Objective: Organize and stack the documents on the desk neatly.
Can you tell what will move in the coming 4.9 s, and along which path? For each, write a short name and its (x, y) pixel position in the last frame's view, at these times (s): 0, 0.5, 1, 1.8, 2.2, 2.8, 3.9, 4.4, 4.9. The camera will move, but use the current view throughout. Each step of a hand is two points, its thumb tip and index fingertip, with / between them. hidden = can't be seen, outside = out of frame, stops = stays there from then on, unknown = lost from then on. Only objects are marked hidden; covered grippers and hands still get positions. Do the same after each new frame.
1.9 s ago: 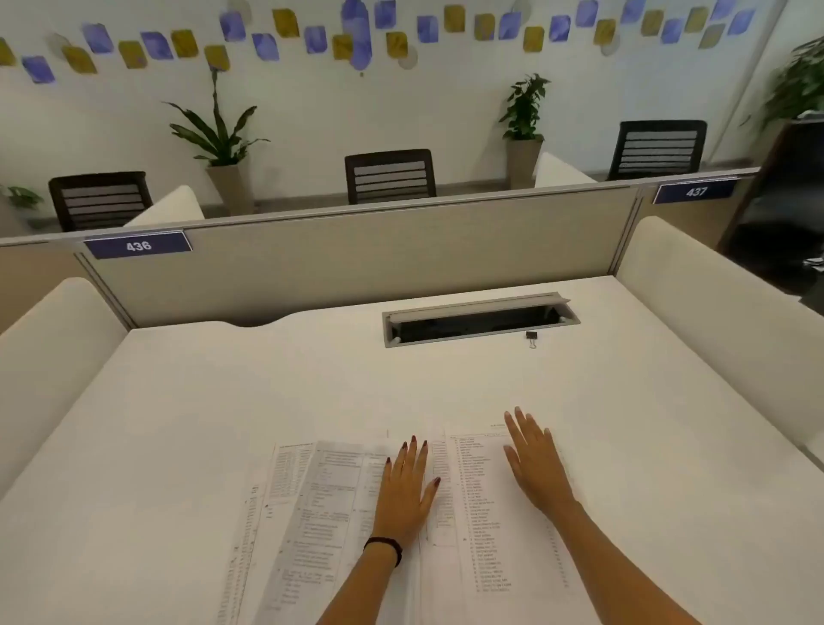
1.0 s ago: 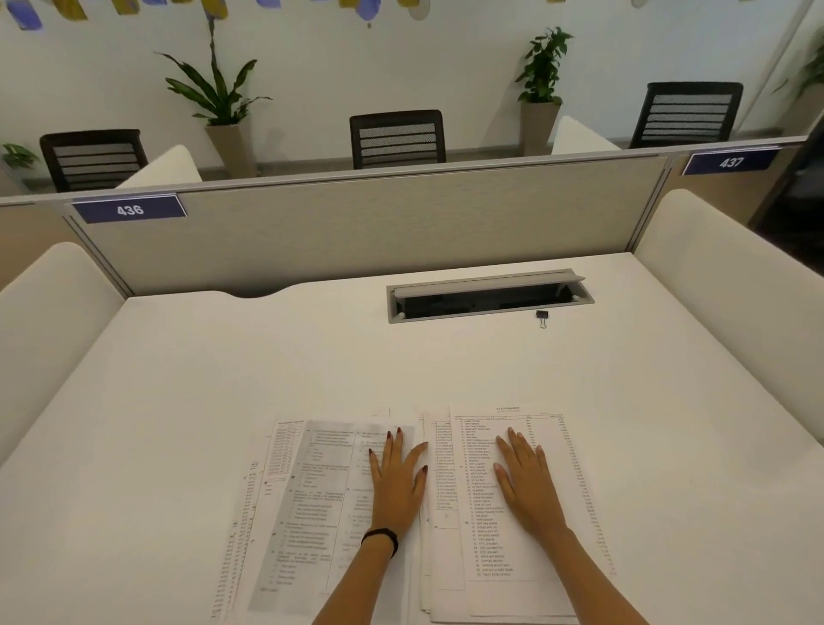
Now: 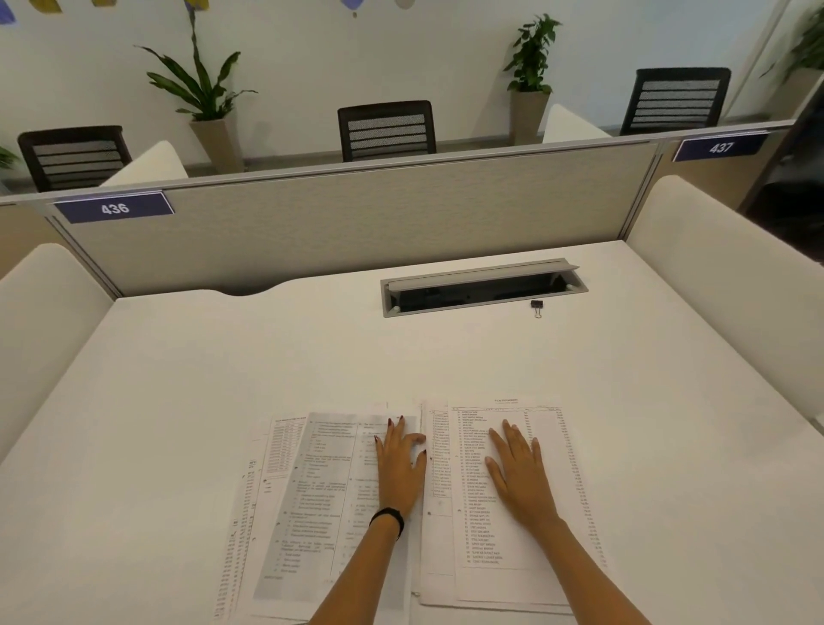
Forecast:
stack of printed list documents: (512, 503) (506, 500) (510, 511) (523, 501) (523, 503) (505, 503) (525, 379) (528, 397) (519, 395)
left hand: (427, 447)/(427, 438) (429, 439)/(432, 422) (462, 452)/(439, 422) (468, 448)/(458, 425) (452, 457)/(429, 433) (449, 455)/(432, 440) (456, 352)/(456, 345) (468, 365)/(465, 352) (458, 398)/(454, 388)
right hand: (489, 456)/(491, 427) (568, 450)/(581, 430) (555, 458)/(569, 436) (566, 459)/(565, 459) (572, 467)/(568, 458) (557, 480)/(577, 455) (589, 377)/(587, 370) (575, 381)/(575, 374) (555, 410)/(558, 405)

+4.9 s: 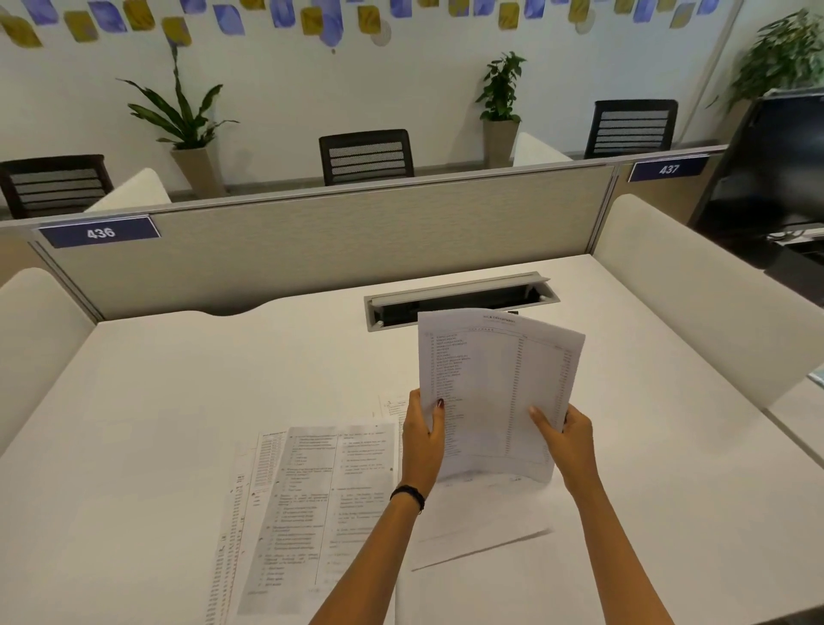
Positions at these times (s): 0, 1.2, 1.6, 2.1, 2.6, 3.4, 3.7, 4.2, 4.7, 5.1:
stack of printed list documents: (496, 393) (492, 474) (480, 476) (481, 479) (475, 484) (475, 365) (475, 389) (472, 393) (476, 384) (481, 399)
left hand: (440, 399)/(436, 390) (454, 451)/(433, 423) (433, 445)/(411, 426) (435, 451)/(416, 431) (433, 444)/(429, 446) (419, 365)/(409, 347) (424, 375)/(408, 354) (425, 370)/(409, 351) (409, 314)/(405, 317) (395, 313)/(404, 308)
right hand: (530, 407)/(532, 402) (531, 460)/(541, 438) (533, 460)/(543, 436) (531, 464)/(545, 439) (527, 469)/(534, 453) (525, 376)/(530, 370) (513, 385)/(518, 375) (510, 383)/(519, 362) (513, 377)/(522, 359) (508, 383)/(515, 370)

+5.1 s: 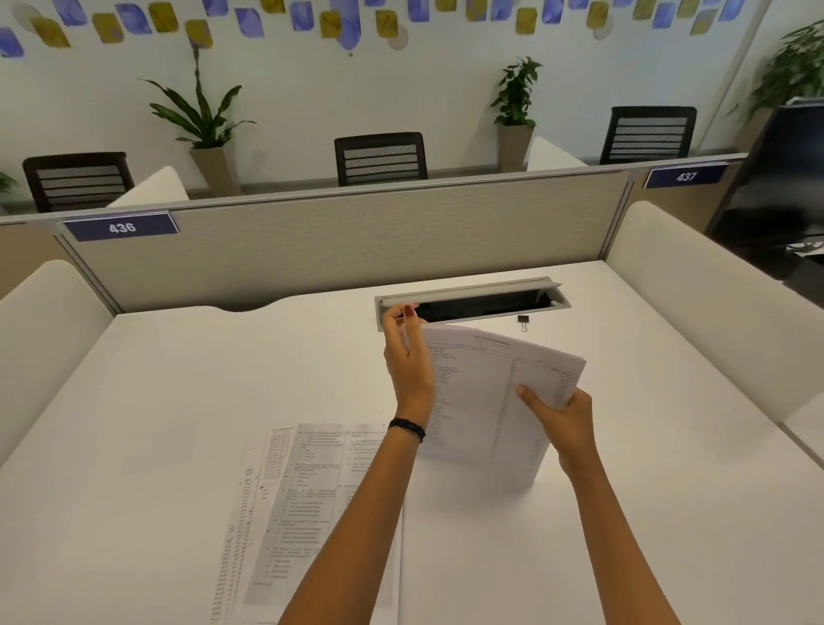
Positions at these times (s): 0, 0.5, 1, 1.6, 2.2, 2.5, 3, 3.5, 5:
stack of printed list documents: (491, 401) (489, 399) (488, 408) (426, 495) (402, 512) (379, 513) (400, 499) (382, 504) (384, 365)
pile of grey and white printed sheets: (314, 521) (314, 521) (314, 521) (314, 521) (293, 530) (286, 529) (293, 525) (290, 526) (290, 539)
left hand: (407, 313)/(416, 308) (435, 366)/(432, 356) (429, 393)/(424, 382) (370, 455)/(366, 443) (303, 483)/(272, 477) (318, 473)/(299, 467) (319, 479)/(295, 465) (316, 470)/(285, 470) (315, 364)/(310, 353)
right hand: (518, 386)/(525, 374) (522, 395)/(530, 387) (528, 394)/(529, 392) (466, 456)/(473, 437) (442, 471)/(449, 449) (416, 478)/(427, 452) (437, 469)/(448, 443) (423, 478)/(433, 448) (434, 354)/(440, 344)

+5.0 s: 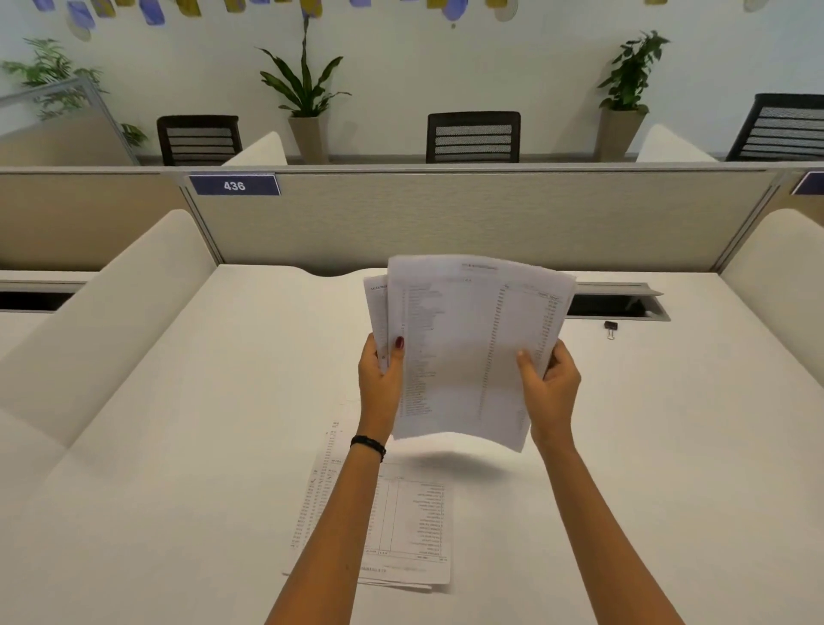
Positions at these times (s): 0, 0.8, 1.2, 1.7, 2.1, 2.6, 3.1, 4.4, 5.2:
stack of printed list documents: (466, 350) (471, 382) (470, 380) (468, 383) (463, 433) (459, 486) (462, 491) (448, 493) (455, 470)
pile of grey and white printed sheets: (380, 509) (380, 509) (380, 509) (380, 509) (380, 509) (380, 509) (363, 496) hidden hidden
left hand: (399, 338)/(395, 327) (423, 347)/(412, 332) (421, 354)/(410, 339) (408, 377)/(417, 382) (401, 400)/(401, 392) (386, 450)/(391, 441) (338, 453)/(312, 444) (392, 451)/(375, 438) (414, 430)/(415, 423)
right hand: (521, 349)/(527, 339) (514, 364)/(517, 357) (510, 370)/(513, 366) (507, 381)/(516, 396) (507, 400)/(509, 393) (502, 444)/(515, 424) (515, 458)/(525, 436) (501, 474)/(514, 445) (514, 465)/(527, 441)

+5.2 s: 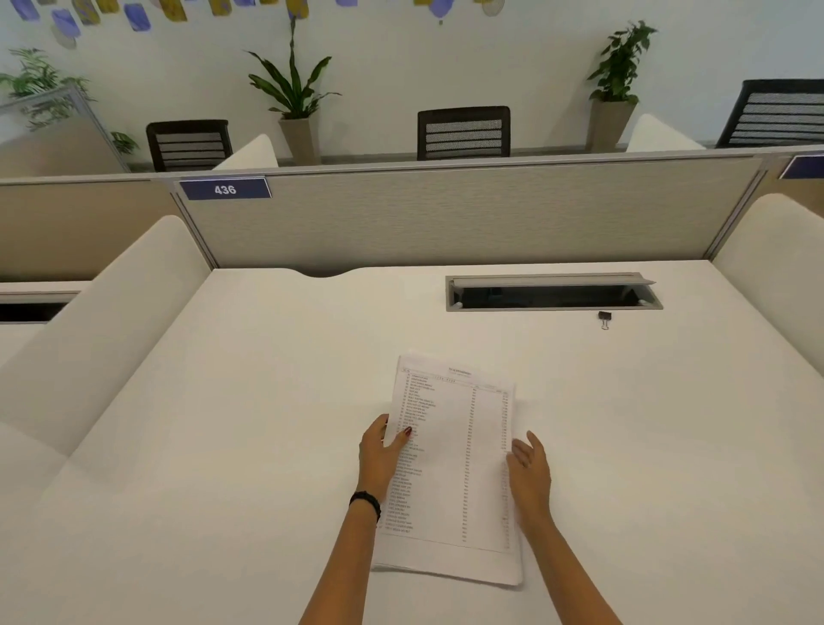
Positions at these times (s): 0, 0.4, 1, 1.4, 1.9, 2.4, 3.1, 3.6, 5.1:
stack of printed list documents: (453, 464) (464, 393) (469, 389) (467, 389) (468, 387) (469, 388) (465, 382) (465, 383) (451, 453)
left hand: (411, 426)/(412, 419) (411, 374)/(410, 370) (400, 317)/(401, 319) (398, 302)/(403, 312) (416, 351)/(413, 343) (409, 376)/(412, 366) (407, 380)/(409, 366) (405, 388)/(411, 379) (392, 424)/(402, 434)
right hand: (511, 456)/(524, 433) (522, 404)/(519, 390) (518, 386)/(520, 370) (516, 388)/(520, 372) (517, 387)/(514, 391) (508, 391)/(506, 399) (494, 398)/(503, 411) (494, 401)/(499, 407) (490, 430)/(496, 418)

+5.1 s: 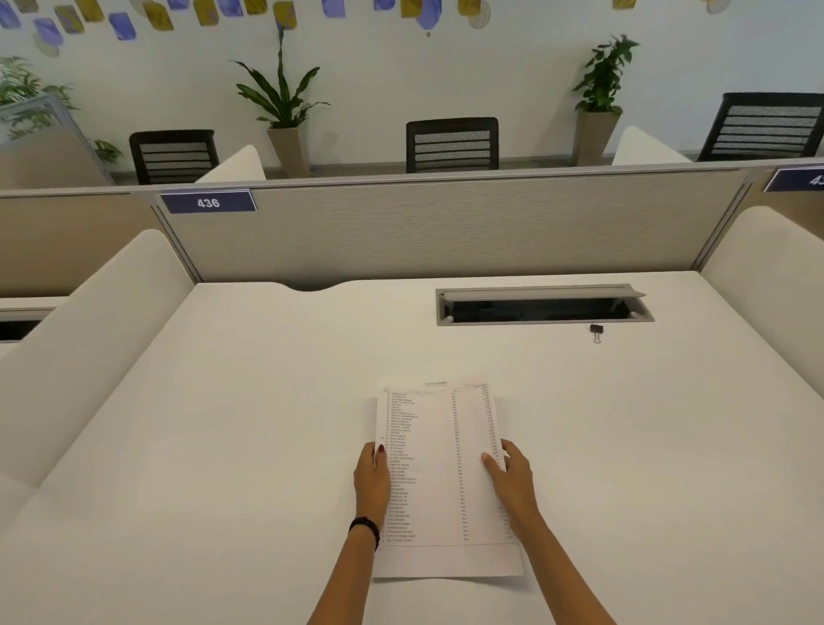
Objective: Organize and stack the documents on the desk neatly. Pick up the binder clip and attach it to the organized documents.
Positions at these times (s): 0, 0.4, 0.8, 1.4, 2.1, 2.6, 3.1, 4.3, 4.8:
stack of printed list documents: (443, 477) (440, 382) (449, 395) (449, 396) (444, 450) (434, 477) (426, 476) stops
left hand: (381, 447)/(392, 458) (368, 396)/(376, 388) (382, 406)/(388, 395) (382, 403)/(389, 396) (378, 427)/(389, 435) (371, 449)/(379, 450) (369, 450)/(361, 445) (475, 371)/(467, 352) (478, 377)/(470, 357)
right hand: (483, 452)/(489, 438) (491, 395)/(492, 386) (493, 407)/(492, 396) (493, 409)/(494, 393) (485, 430)/(489, 414) (484, 461)/(483, 448) (492, 454)/(494, 451) (587, 343)/(595, 328) (585, 335)/(588, 331)

